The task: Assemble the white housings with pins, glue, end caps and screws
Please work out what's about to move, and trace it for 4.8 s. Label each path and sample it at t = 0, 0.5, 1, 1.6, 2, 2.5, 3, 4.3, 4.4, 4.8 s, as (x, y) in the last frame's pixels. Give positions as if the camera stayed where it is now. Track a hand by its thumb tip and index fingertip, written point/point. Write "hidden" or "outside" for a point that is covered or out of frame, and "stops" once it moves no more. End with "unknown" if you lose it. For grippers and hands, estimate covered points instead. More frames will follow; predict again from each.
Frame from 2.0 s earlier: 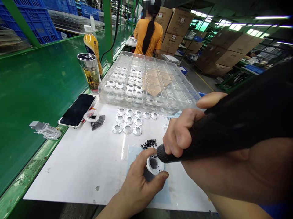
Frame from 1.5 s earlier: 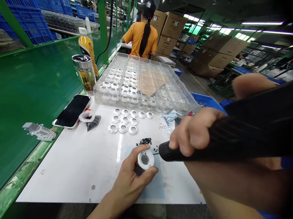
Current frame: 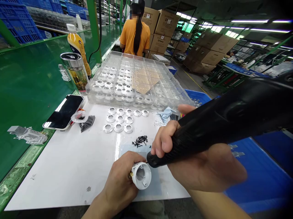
black electric screwdriver: (220, 122) (217, 125) (214, 129) (217, 125) (220, 126) hidden (216, 124) hidden (232, 115) (185, 117)
white cylindrical housing with end cap: (141, 175) (135, 162) (141, 162) (142, 163) (142, 163) (143, 163) (143, 162) (138, 160) (138, 158) (135, 156)
left hand: (137, 172)/(146, 166) (148, 166)/(139, 145) (150, 166)/(142, 154) (152, 166)/(143, 155) (151, 166)/(142, 154) (153, 168)/(147, 148) (153, 166)/(148, 150) (147, 166)/(142, 145) (144, 165)/(139, 140) (143, 158)/(138, 151)

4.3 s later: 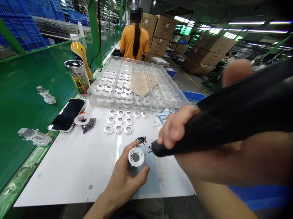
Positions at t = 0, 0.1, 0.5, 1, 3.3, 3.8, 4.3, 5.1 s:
black electric screwdriver: hidden (204, 117) (179, 118) (214, 118) hidden (184, 138) (189, 116) (201, 121)
white cylindrical housing with end cap: (136, 159) (136, 157) (134, 155) (140, 154) (145, 167) (146, 167) (127, 156) (137, 162)
left hand: (145, 164)/(140, 145) (142, 163)/(137, 140) (142, 157)/(137, 150) (151, 157)/(144, 151) (156, 173)/(152, 158) (158, 172)/(154, 158) (141, 159)/(132, 143) (144, 157)/(143, 154)

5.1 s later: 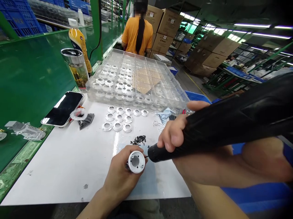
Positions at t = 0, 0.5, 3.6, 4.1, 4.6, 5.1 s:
black electric screwdriver: (222, 125) (210, 117) hidden hidden (141, 57) (141, 57)
left hand: (144, 158)/(143, 155) (137, 163)/(146, 160) unknown
right hand: (243, 114)/(194, 102) (256, 121)/(178, 106) (208, 165)/(207, 164) (206, 163)/(205, 163) (227, 156)/(227, 163) (153, 124)/(151, 121)

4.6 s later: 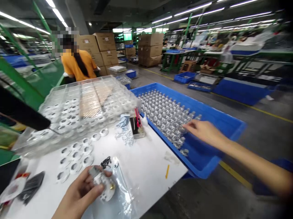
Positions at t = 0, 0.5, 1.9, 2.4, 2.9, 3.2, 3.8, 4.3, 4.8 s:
translucent glue bottle: (145, 121) (145, 121) (148, 121) (151, 144) (123, 178) (120, 177) (118, 178) (118, 178) hidden
right hand: (181, 127)/(186, 132) (106, 142)/(106, 139) (144, 126)/(147, 117) (139, 145)/(142, 136) (103, 181)/(103, 181) (102, 179)/(100, 181) stops

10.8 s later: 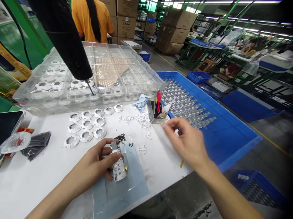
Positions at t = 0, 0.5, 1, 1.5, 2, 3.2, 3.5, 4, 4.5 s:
thin metal tweezers: hidden (189, 108) (155, 140) (164, 134) (165, 112) (148, 142) (187, 115) (164, 113) (164, 113)
right hand: (161, 128)/(165, 124) (188, 108)/(186, 109) (162, 133)/(161, 135) (175, 127)/(174, 127) (169, 108)/(168, 111) (153, 139)/(153, 141) (186, 115)/(184, 115) (164, 131)/(163, 127) (142, 165)/(143, 156)

